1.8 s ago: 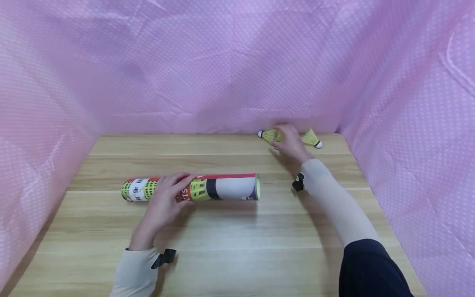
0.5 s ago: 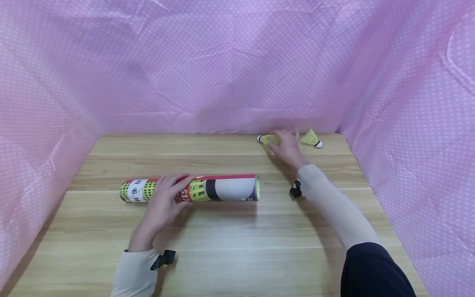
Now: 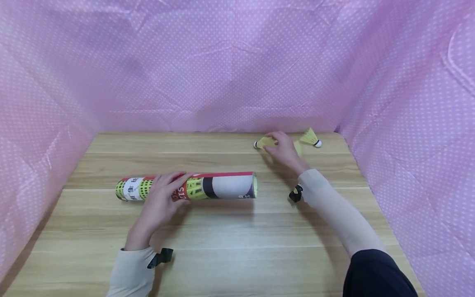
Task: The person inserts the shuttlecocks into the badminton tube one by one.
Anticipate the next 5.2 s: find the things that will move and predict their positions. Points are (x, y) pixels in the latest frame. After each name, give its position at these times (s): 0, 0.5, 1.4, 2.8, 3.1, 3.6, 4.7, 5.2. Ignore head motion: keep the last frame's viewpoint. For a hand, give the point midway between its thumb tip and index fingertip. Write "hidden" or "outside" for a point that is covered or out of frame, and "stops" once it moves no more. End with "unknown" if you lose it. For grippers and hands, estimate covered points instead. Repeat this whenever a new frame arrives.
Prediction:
badminton tube: (187, 186) (184, 183) (185, 176) hidden (191, 176) stops
yellow shuttlecock: (265, 144) (261, 150) (266, 166) (259, 171) (258, 171) hidden hidden hidden
left hand: (187, 189) (185, 185) (188, 176) unknown
right hand: (264, 141) (267, 146) (274, 163) (260, 169) (257, 168) (257, 166) (292, 145) (293, 148)

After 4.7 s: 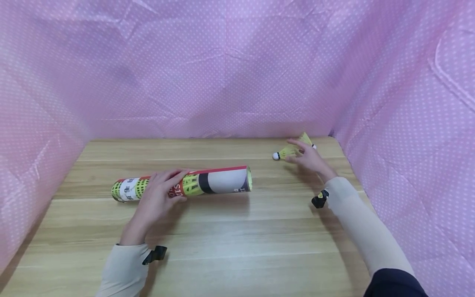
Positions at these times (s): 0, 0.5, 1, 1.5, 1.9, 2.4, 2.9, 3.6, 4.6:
yellow shuttlecock: (286, 153) (284, 154) (283, 157) (280, 160) (273, 167) (256, 176) (256, 176) (254, 178) hidden
right hand: (287, 149) (287, 153) (289, 154) (288, 156) (280, 164) (263, 173) (260, 174) (254, 177) (270, 162)

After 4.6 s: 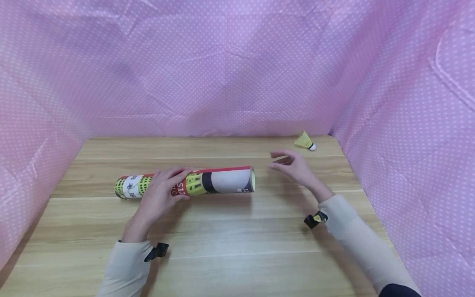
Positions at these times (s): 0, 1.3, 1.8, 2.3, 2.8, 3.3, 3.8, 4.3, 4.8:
yellow shuttlecock: (305, 142) (298, 141) (292, 141) (305, 148) (310, 154) (300, 157) (279, 164) (267, 188) (270, 192)
right hand: (270, 160) (296, 139) (289, 138) (304, 145) (313, 152) (308, 155) (290, 163) (273, 174) (273, 187)

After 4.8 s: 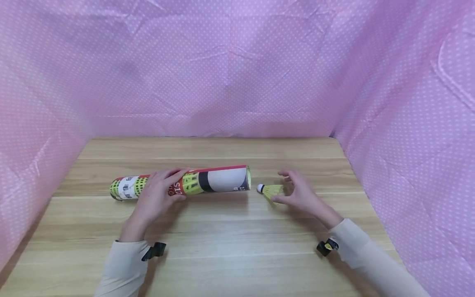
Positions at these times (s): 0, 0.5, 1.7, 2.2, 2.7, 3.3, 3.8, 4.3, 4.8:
yellow shuttlecock: (271, 192) (271, 186) (256, 178) (255, 178) (255, 179) hidden hidden hidden hidden
right hand: (273, 187) (276, 186) (262, 178) (255, 179) (256, 179) (253, 178) (253, 180) (254, 181) (260, 176)

